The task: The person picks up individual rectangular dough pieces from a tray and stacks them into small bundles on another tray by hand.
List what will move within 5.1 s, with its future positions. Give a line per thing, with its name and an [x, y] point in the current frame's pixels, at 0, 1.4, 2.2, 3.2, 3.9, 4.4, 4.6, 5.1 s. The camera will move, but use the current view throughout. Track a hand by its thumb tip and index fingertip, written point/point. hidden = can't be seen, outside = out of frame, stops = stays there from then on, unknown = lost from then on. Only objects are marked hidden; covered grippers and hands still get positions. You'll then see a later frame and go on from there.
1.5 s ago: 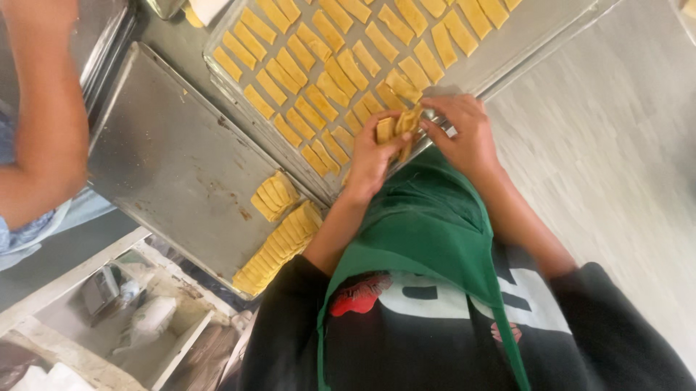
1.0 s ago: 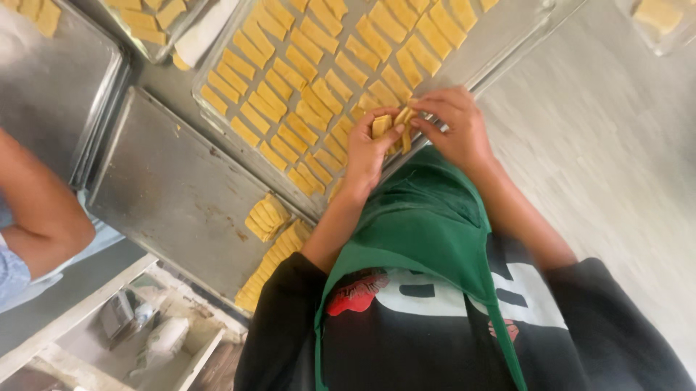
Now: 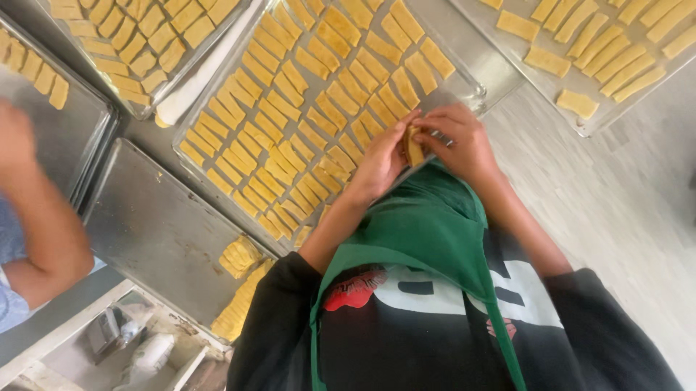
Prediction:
metal baking tray filled with dough strips: [321, 114] [306, 123] [473, 75] [630, 9] stops
small bunch of yellow dough strips: [413, 146] hidden [367, 181] [397, 127] [363, 143] [283, 172] [254, 176] [245, 139]
left hand: [401, 127]/[419, 114] [271, 230]/[270, 225] [373, 178]/[377, 156] [396, 121]/[410, 81] [359, 127]/[364, 110] [290, 159]/[284, 145] [265, 171]/[248, 157] [277, 150]/[251, 141]
right hand: [420, 140]/[420, 124] [476, 59]/[497, 73] [645, 142]/[631, 150] [640, 122]/[639, 115] [368, 134]/[356, 118] [303, 163]/[298, 154] [270, 146]/[263, 138] [251, 127]/[243, 118]

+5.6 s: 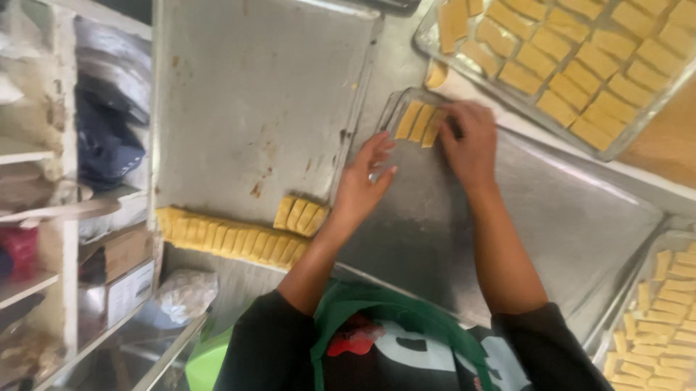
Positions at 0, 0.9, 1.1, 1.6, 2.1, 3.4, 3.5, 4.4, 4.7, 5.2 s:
thick bundle of yellow dough strips: [296, 215] [342, 197] [344, 191] [316, 196] [408, 221] [413, 195] [414, 203] [401, 200] [411, 197] [414, 205]
left hand: [395, 166]/[384, 129] [350, 181]/[333, 166] [350, 177]/[331, 159] [320, 182]/[313, 168] [405, 211]/[406, 190] [422, 200]/[411, 172] [419, 202]/[417, 176] [416, 196]/[410, 180] [425, 196]/[418, 182] [423, 199]/[417, 183]
right hand: [444, 122]/[451, 108] [353, 219]/[353, 203] [349, 213]/[351, 197] [351, 212]/[356, 201] [417, 213]/[419, 201] [430, 193]/[432, 172] [439, 194]/[439, 173] [427, 208]/[433, 197] [448, 185]/[453, 174] [438, 206]/[446, 195]

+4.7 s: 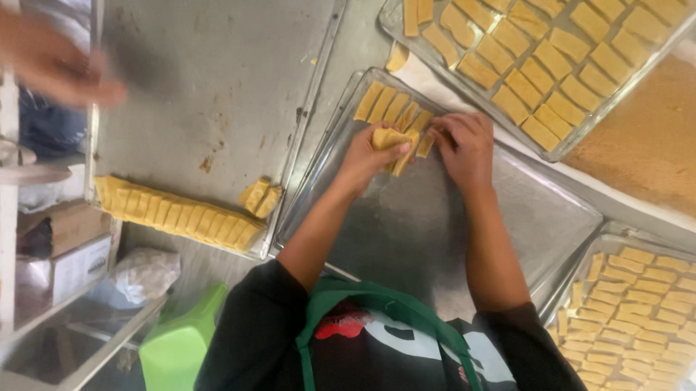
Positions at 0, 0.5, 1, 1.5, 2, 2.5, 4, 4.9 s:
thick bundle of yellow dough strips: [394, 144] [403, 149] [400, 153] [398, 149] [425, 156] [425, 154] [434, 204] [391, 158]
left hand: [407, 150]/[401, 137] [405, 153]/[400, 138] [415, 158]/[409, 145] [405, 157]/[396, 136] [412, 154]/[416, 144] [412, 147]/[412, 137] [426, 183]/[436, 162] [379, 133]/[387, 117]
right hand: [431, 140]/[436, 128] [420, 159]/[429, 146] [420, 166]/[425, 150] [433, 143]/[439, 134] [429, 152]/[435, 139] [444, 145]/[451, 133] [437, 187]/[441, 176] [456, 171]/[464, 158]

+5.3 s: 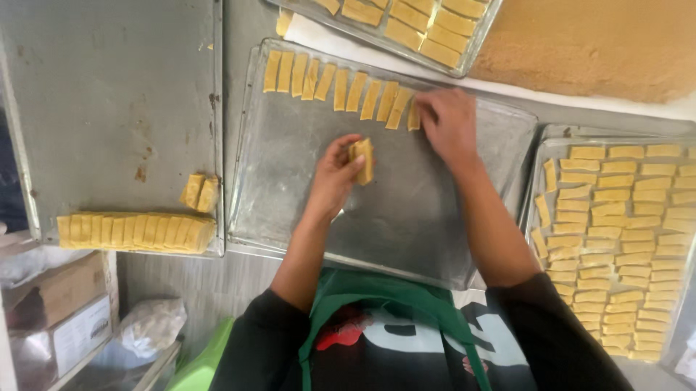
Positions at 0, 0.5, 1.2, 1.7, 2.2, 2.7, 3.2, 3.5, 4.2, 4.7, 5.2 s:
thick bundle of yellow dough strips: [362, 160] [348, 128] [363, 110] [390, 111] [426, 126] [423, 97] stops
short stack of yellow dough strips: [200, 192] [200, 192] [200, 192] [200, 192] [200, 192] [200, 192] [142, 169] [176, 164] [468, 178] [480, 139] [469, 134]
left hand: [363, 157]/[359, 135] [366, 134]/[359, 111] [368, 126]/[366, 108] [380, 123]/[383, 109] [407, 156]/[408, 115] [407, 157]/[406, 123] [202, 133]/[168, 111] [230, 144]/[206, 128] [383, 149]/[380, 123] [437, 140]/[426, 127] [438, 146]/[430, 130]
right hand: [418, 111]/[419, 102] [390, 139]/[392, 130] [406, 146]/[411, 142] [413, 145]/[420, 136] [436, 121]/[440, 114] [456, 116]/[459, 109] [479, 120]/[475, 114] [418, 159]/[416, 153] [406, 137]/[407, 116] [462, 152]/[473, 150] [453, 146]/[459, 130]

